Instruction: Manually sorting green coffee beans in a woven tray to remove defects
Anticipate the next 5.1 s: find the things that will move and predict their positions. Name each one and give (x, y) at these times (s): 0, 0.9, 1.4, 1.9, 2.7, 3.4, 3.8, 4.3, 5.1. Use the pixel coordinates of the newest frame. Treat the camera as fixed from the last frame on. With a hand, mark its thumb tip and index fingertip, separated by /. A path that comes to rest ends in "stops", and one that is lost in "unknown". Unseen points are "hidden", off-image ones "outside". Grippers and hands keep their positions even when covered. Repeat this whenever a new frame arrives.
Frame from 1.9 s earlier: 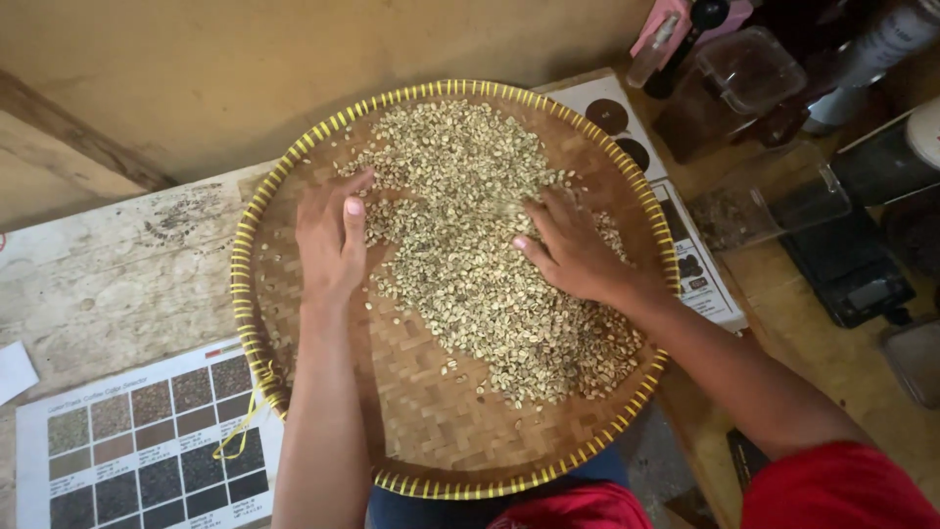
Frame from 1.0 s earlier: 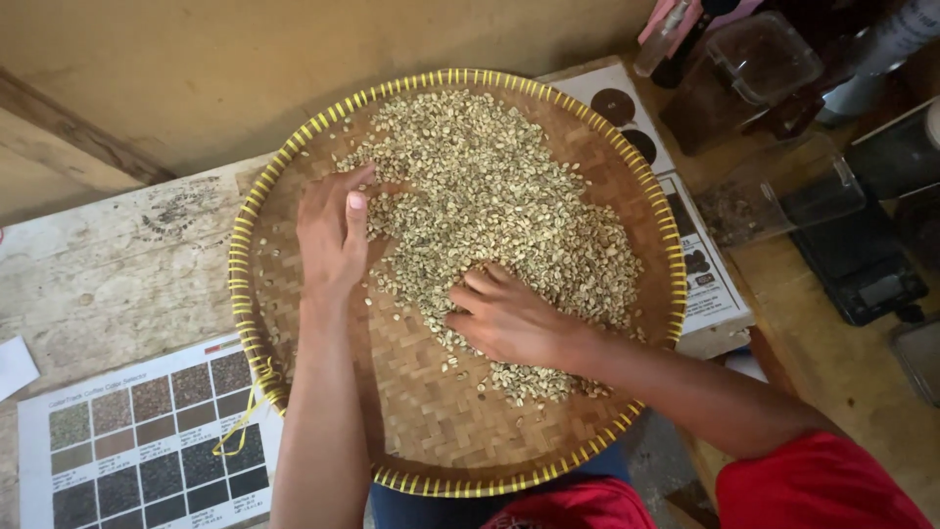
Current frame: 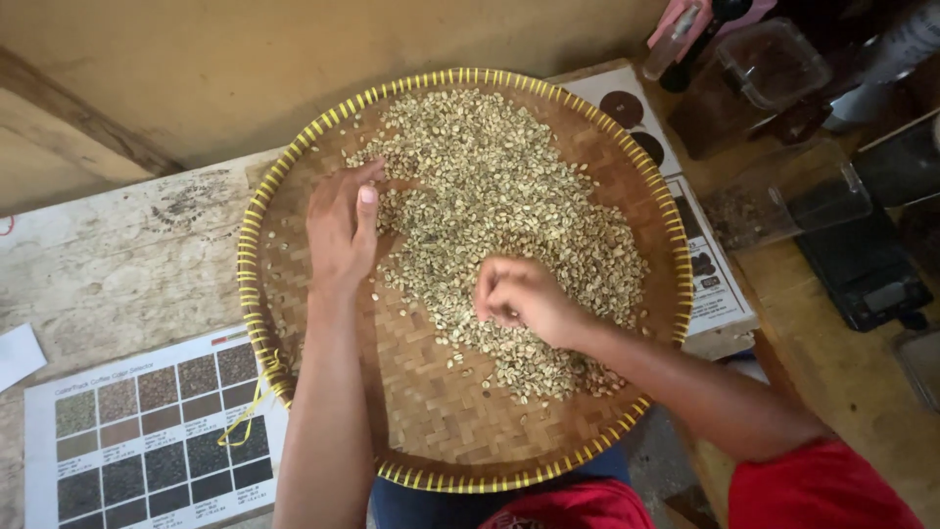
right hand: (485, 298)/(486, 303) (437, 297)/(446, 290) (444, 291)/(442, 289) (447, 291)/(442, 292) (449, 323)/(449, 333) (450, 335)/(446, 334) (450, 332)/(435, 331) (507, 332)/(491, 338) (511, 350)/(504, 354)

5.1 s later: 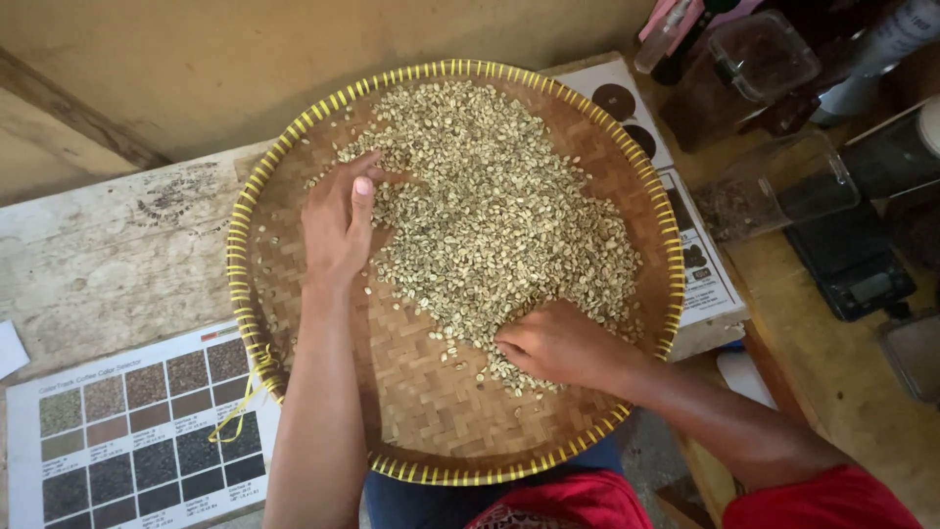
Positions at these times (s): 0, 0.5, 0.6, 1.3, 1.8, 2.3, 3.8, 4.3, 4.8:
pile of green coffee beans: (486, 228) (486, 228) (486, 228) (486, 228) (486, 228) (486, 228) (480, 244) (476, 255) (475, 246)
right hand: (506, 342)/(500, 346) (509, 346)/(506, 351) (504, 345)/(506, 351) (492, 349)/(499, 348) (546, 331)/(541, 336) (647, 246)/(636, 254) (443, 275)/(425, 253) (422, 181)/(410, 151) (462, 338)/(442, 305)

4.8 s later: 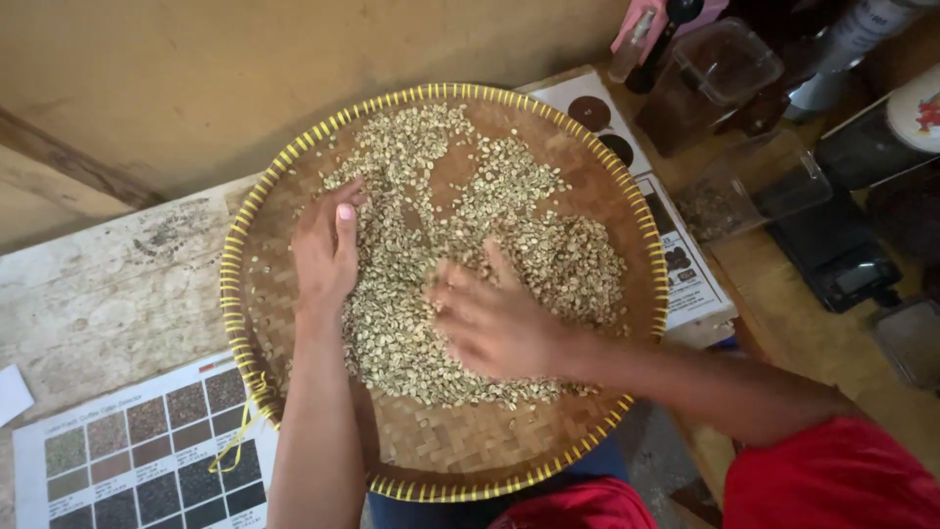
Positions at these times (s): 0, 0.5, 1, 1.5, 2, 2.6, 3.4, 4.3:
left hand: (344, 211)/(361, 182) (357, 210)/(367, 189) (359, 208)/(367, 189) (376, 254)/(380, 292) (395, 248)/(394, 236) (387, 232)/(384, 221) (390, 231)/(385, 219) (403, 222)/(394, 196)
right hand: (453, 356)/(431, 325) (460, 329)/(426, 308) (424, 444)/(398, 414) (465, 293)/(456, 282) (460, 362)/(444, 351) (448, 294)/(443, 294) (459, 283)/(458, 285) (457, 282)/(456, 281)

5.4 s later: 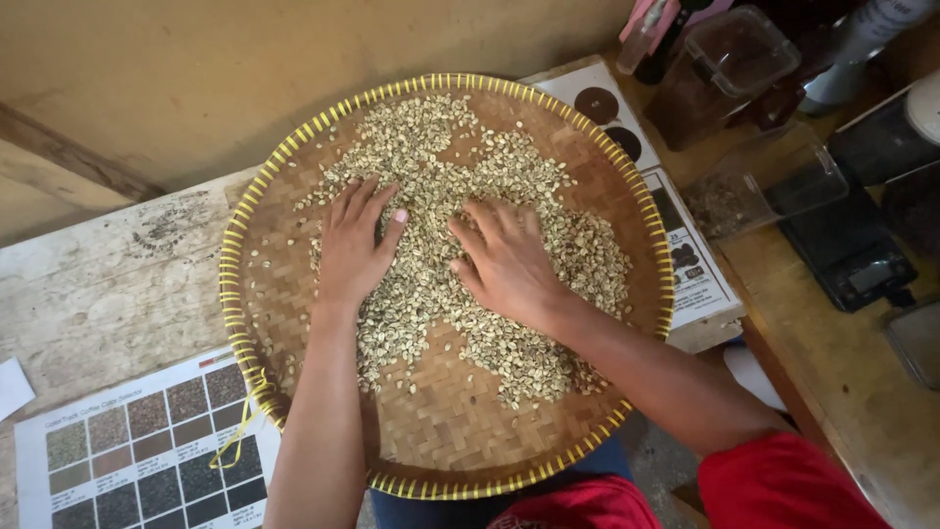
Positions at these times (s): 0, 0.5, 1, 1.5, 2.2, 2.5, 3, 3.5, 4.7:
right hand: (457, 262)/(449, 231) (539, 255)/(541, 241) (558, 355)/(561, 359) (469, 298)/(465, 301) (471, 283)/(469, 291) (527, 257)/(522, 257) (494, 323)/(477, 322) (481, 285)/(481, 283) (474, 269)/(467, 266)

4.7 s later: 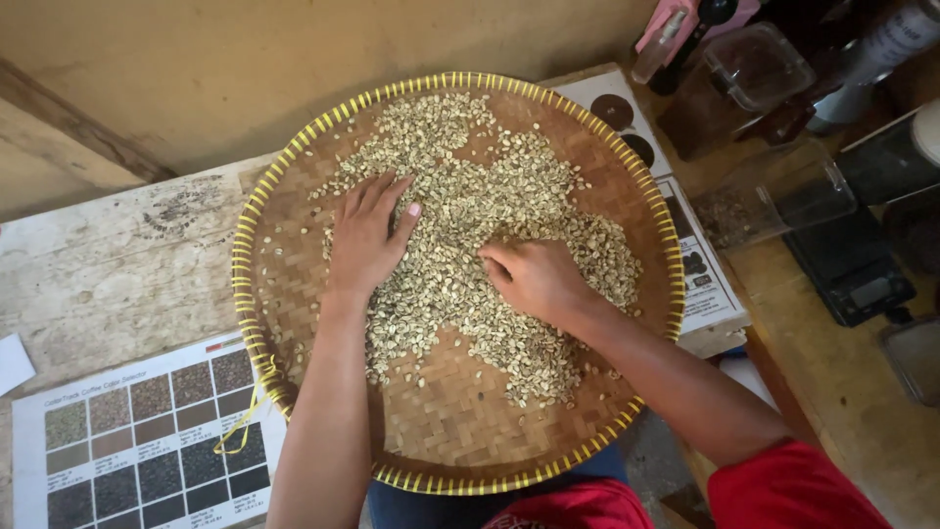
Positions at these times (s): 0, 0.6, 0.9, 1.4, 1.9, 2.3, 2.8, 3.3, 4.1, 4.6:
pile of green coffee beans: (476, 245) (476, 245) (476, 245) (476, 245) (476, 245) (476, 256) (471, 256) (471, 269) (477, 255) (475, 261)
left hand: (418, 208)/(411, 181) (419, 208)/(412, 181) (419, 208)/(413, 181) (417, 209)/(414, 178) (409, 203)/(406, 176) (387, 193)/(386, 172) (377, 188)/(378, 169) (360, 188)/(369, 163) (380, 197)/(393, 169) (383, 194)/(396, 174)
right hand: (487, 266)/(479, 263) (484, 281)/(482, 280) (514, 256)/(508, 262) (811, 149)/(794, 158) (638, 214)/(630, 183) (450, 236)/(451, 198) (448, 166)/(446, 129) (361, 268)/(382, 245) (493, 430)/(444, 392) (500, 290)/(484, 269)

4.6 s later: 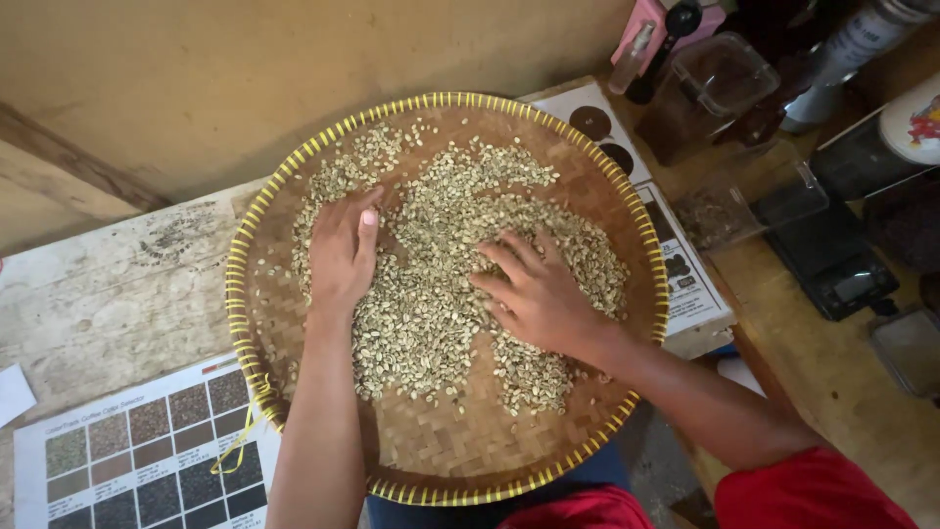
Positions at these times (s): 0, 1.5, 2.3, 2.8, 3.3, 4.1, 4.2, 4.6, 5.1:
right hand: (488, 300)/(471, 279) (532, 328)/(528, 335) (537, 321)/(531, 323) (543, 308)/(532, 310) (498, 319)/(486, 324) (479, 315)/(478, 316) (479, 314)/(479, 316) (481, 318)/(486, 320) (491, 314)/(487, 318)

